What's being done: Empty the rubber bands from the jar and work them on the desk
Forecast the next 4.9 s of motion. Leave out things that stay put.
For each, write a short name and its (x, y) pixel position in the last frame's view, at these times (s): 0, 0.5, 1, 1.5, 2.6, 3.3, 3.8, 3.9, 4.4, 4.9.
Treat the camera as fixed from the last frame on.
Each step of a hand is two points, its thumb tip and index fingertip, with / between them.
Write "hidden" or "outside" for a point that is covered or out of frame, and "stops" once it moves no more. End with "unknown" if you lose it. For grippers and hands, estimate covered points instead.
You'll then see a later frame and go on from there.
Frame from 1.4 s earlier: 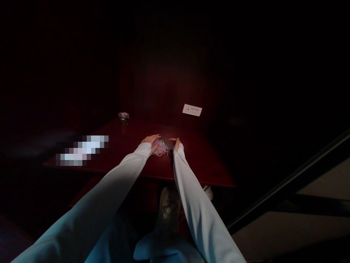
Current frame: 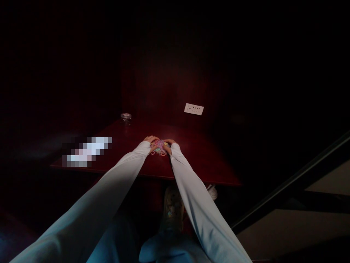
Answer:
left hand: (156, 146)/(159, 141) (158, 144)/(159, 138) (153, 142)/(158, 141) (163, 152)/(167, 141) (156, 151)/(157, 136) (148, 143)/(152, 139) (150, 142)/(154, 141) (150, 142)/(154, 141) (150, 144)/(156, 141) (155, 142)/(158, 138)
right hand: (162, 145)/(162, 142) (164, 138)/(165, 138) (167, 139)/(162, 139) (178, 138)/(173, 139) (175, 135)/(168, 135) (155, 147)/(154, 140) (158, 142)/(159, 142) stops

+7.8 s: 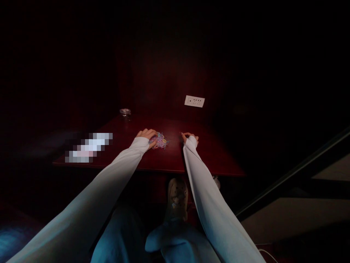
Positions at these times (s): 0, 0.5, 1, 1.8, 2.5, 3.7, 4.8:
left hand: (154, 141)/(157, 137) (155, 140)/(157, 137) (149, 136)/(156, 132) (145, 136)/(148, 135) (150, 137)/(151, 138) (151, 132)/(152, 134) (151, 133)/(153, 134)
right hand: (182, 133)/(182, 136) (185, 136)/(186, 139) (181, 135)/(180, 137) (160, 138)/(156, 136) (163, 136)/(160, 135) (154, 137)/(154, 138) (155, 136)/(155, 138)

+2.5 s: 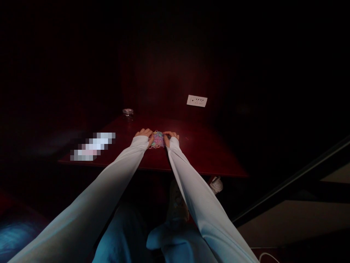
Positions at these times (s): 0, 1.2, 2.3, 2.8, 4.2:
right hand: (165, 136)/(162, 135) (156, 137)/(156, 138) (157, 136)/(157, 137) (159, 136)/(159, 137) (191, 137)/(190, 138)

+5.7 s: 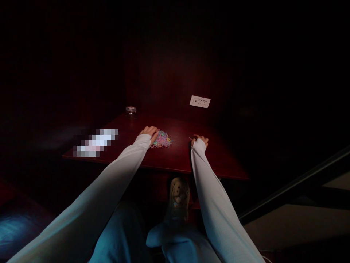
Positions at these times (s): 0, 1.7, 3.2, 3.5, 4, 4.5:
left hand: (157, 132)/(158, 133) (150, 122)/(154, 128) (157, 140)/(157, 140) stops

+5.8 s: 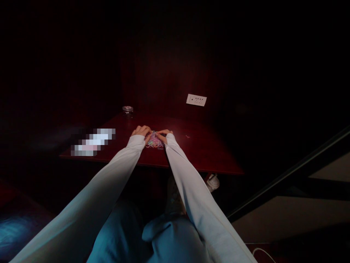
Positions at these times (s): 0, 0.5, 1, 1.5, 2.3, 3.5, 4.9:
right hand: (155, 134)/(155, 135) (157, 134)/(155, 132) (155, 131)/(155, 134) (155, 132)/(155, 135) (190, 133)/(190, 135) (164, 132)/(158, 135) (155, 141)/(157, 137)

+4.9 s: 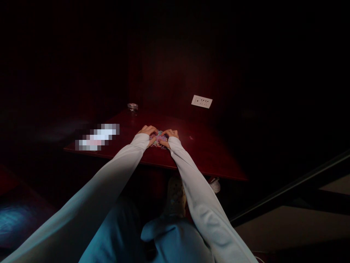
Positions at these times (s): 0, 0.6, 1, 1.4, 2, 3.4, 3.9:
right hand: (158, 141)/(160, 136) (159, 139)/(159, 136) (158, 140)/(159, 135) (158, 139)/(159, 135) (157, 139)/(159, 136) (160, 134)/(160, 135) (161, 133)/(160, 134)

